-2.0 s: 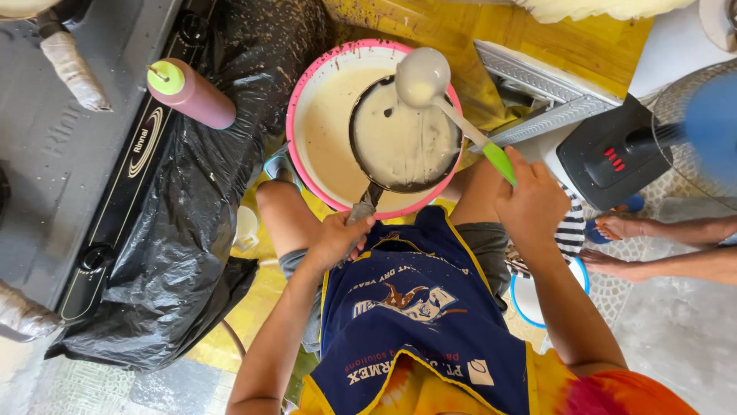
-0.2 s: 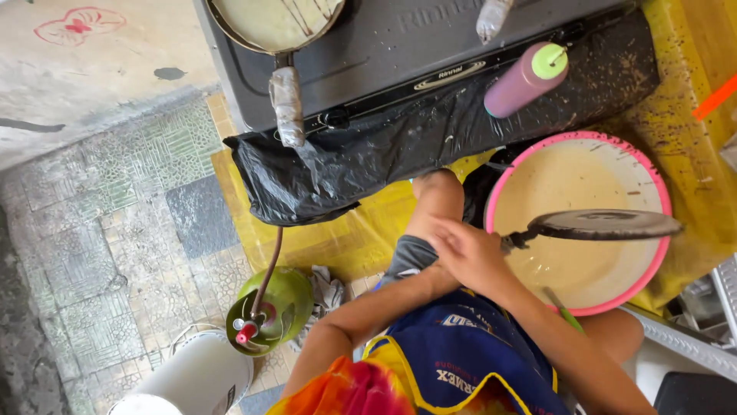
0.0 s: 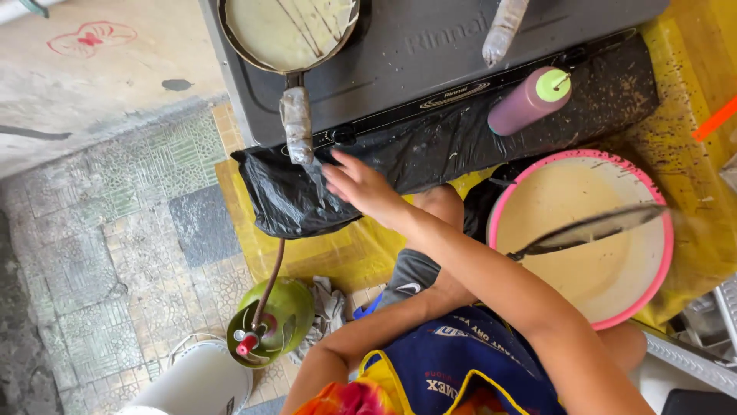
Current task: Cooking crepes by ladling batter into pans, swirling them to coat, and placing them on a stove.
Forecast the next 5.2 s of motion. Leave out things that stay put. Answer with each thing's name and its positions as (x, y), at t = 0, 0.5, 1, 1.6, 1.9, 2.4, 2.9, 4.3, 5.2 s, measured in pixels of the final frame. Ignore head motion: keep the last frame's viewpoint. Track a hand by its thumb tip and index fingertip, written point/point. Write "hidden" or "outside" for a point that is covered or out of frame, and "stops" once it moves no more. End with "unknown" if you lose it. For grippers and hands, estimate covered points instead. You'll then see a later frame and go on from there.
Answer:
black crepe pan with wrapped handle: (597, 228) (455, 60) (312, 6) (315, 138) stops
black crepe pan with wrapped handle: (288, 21) (315, 19) (704, 193) outside outside outside (354, 161) (565, 218) (557, 232)
squeeze bottle with green cap: (527, 101) (527, 101) (527, 101) (527, 101) (527, 101) (527, 101) (529, 108) (695, 279) (502, 104)
left hand: (464, 244)/(472, 238) (394, 196)/(389, 210) (284, 95)/(309, 111) (360, 216)/(387, 236) (374, 217)/(394, 233) (610, 327)/(612, 263) (379, 295)/(368, 286) (488, 299)/(473, 304) (479, 293)/(460, 290)
right hand: (331, 166)/(334, 154) (404, 125)/(367, 124) (704, 376)/(657, 323) outside outside outside/(687, 289) (489, 130)/(558, 95) (654, 256)/(697, 244) (586, 347)/(610, 365)

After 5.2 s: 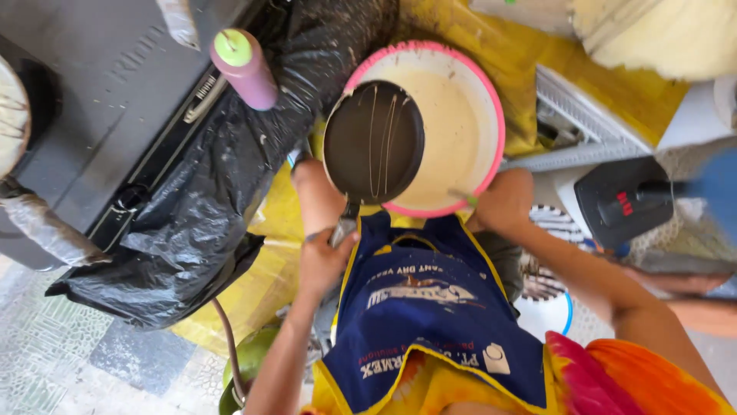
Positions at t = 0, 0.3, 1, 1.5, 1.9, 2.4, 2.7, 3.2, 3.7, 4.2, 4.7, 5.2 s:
black crepe pan with wrapped handle: (373, 142) (394, 133) (394, 96) (379, 95) (425, 98) (445, 124) (455, 117) (410, 107) (433, 125) (413, 99) (402, 99) outside
black crepe pan with wrapped handle: (179, 22) (179, 22) (179, 22) (179, 22) (179, 22) (179, 22) (179, 22) (179, 22) (179, 22) (179, 22) outside outside
ladle with green handle: (466, 198) (501, 150) (470, 127) (462, 108) (460, 134) (489, 125) (508, 121) (498, 152) (465, 192) (469, 197) (473, 201) (476, 206)
left hand: (355, 235)/(344, 244) (362, 206)/(341, 208) (363, 161)/(356, 180) (368, 186)/(378, 197) (396, 158)/(399, 180) (405, 194)/(392, 206) (410, 199)/(399, 210) (373, 182)/(347, 184) (371, 183)/(358, 178) (383, 186)/(367, 180) (377, 181)/(373, 196) outside/(232, 11)
right hand: (473, 209)/(494, 210) (536, 164)/(534, 166) (529, 165)/(520, 138) (519, 149)/(515, 123) (513, 174)/(509, 150) (519, 174)/(527, 153) (541, 174)/(554, 154) (523, 190)/(531, 176) (485, 215)/(482, 198) (414, 179)/(408, 159) outside/(191, 3) outside

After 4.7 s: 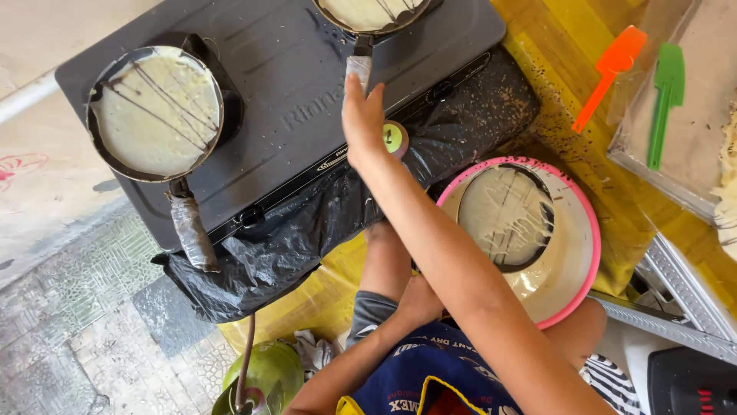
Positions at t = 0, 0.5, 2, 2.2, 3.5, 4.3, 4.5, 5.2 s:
black crepe pan with wrapped handle: (506, 217) outside (365, 96) stops
black crepe pan with wrapped handle: (371, 7) (544, 13) hidden hidden (450, 234) (509, 256) (484, 246) (432, 228)
squeeze bottle with green cap: (391, 141) (391, 141) (391, 141) (391, 141) (540, 283) (616, 321) (604, 315) (434, 132)
left hand: (451, 278)/(441, 289) (408, 91)/(402, 119) (409, 248)/(405, 277) (449, 257)/(443, 271) (407, 315)/(401, 325) (448, 324)/(438, 337) (422, 322)/(415, 336) (390, 338)/(372, 352)
right hand: (350, 76)/(363, 84) (553, 21)/(495, 9) unknown

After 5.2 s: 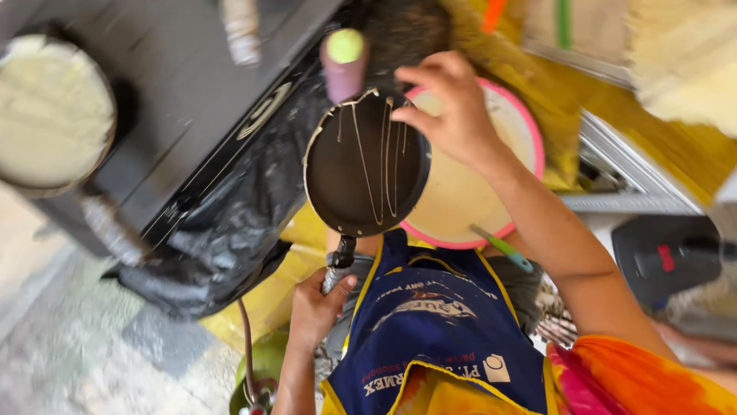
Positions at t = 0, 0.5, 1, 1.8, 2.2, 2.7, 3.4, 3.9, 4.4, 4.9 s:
black crepe pan with wrapped handle: (367, 164) (458, 178) (437, 168) (441, 145) (437, 129) (435, 129) (481, 179) (506, 171) (508, 171) (500, 170)
ladle with green handle: (499, 244) (499, 244) (492, 238) (546, 196) (526, 163) (525, 158) (521, 186) (548, 184) (572, 168) (566, 163)
left hand: (354, 278)/(341, 296) (408, 281)/(395, 291) (405, 256)/(393, 268) (395, 214)/(369, 220) (401, 191)/(396, 208) (417, 227)/(420, 237) (443, 226)/(429, 236) (446, 249)/(435, 254) (443, 247)/(437, 257) (437, 243)/(429, 253)
right hand: (399, 103)/(407, 64) (685, 242)/(691, 250) (510, 239)/(514, 239) (612, 233)/(609, 209) (589, 215)/(584, 191) (595, 215)/(587, 192) (560, 233)/(571, 216) (601, 251)/(614, 228) (611, 239)/(625, 220) (602, 231)/(620, 210)

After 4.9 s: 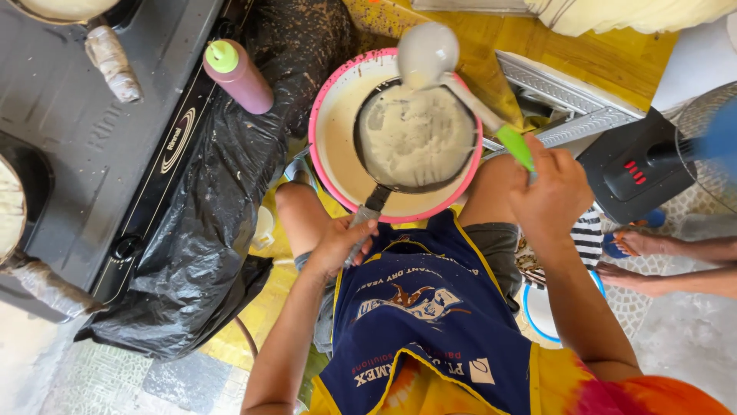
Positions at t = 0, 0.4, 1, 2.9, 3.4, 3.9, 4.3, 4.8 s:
black crepe pan with wrapped handle: (8, 213) (8, 213) (8, 213) hidden hidden hidden (180, 125) (256, 174)
black crepe pan with wrapped handle: (417, 134) (387, 132) (386, 121) outside stops
ladle with green handle: (478, 108) (463, 173) (464, 201) stops
squeeze bottle with green cap: (240, 77) (240, 77) (240, 77) (240, 77) (240, 77) (240, 77) (240, 77) (274, 55)
left hand: (374, 220)/(373, 231) (333, 221)/(314, 222) (345, 214)/(334, 212) unknown
right hand: (522, 164)/(530, 139) (492, 198)/(499, 187) (450, 224)/(452, 203) outside unknown

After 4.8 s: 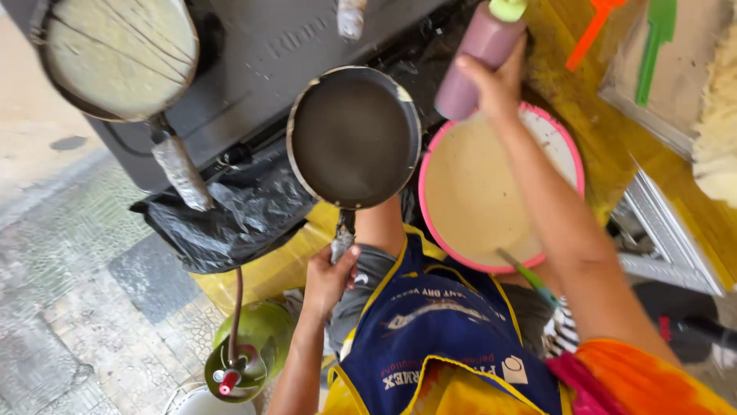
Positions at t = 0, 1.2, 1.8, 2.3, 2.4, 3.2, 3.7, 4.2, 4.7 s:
black crepe pan with wrapped handle: (354, 137) (302, 69) (459, 91) (616, 269) (619, 306) (643, 316) (479, 131) (464, 154) (478, 168)
ladle with green handle: (527, 277) (527, 277) (527, 277) (527, 277) (527, 277) (527, 277) (527, 277) (506, 258) (607, 254)
squeeze bottle with green cap: (480, 58) (501, 84) (454, 65) (419, 50) stops
green spatula: (655, 46) (655, 46) (661, 71) (622, 327) (628, 353) (666, 392) (648, 122) hidden hidden
left hand: (359, 247)/(354, 266) (366, 231)/(362, 244) (440, 214)/(432, 228) (559, 300)/(534, 304) (564, 324)/(541, 323) (577, 332)/(554, 332) (446, 246)/(442, 246) (431, 237)/(413, 252) (427, 235)/(401, 239)
right hand: (449, 66)/(499, 24) (475, 104)/(520, 62) (655, 93)/(675, 75) (613, 349)/(621, 340) (607, 386)/(608, 382) (621, 409)/(626, 407) (637, 173)/(652, 154) (505, 266)/(519, 262) (634, 280)/(635, 278)

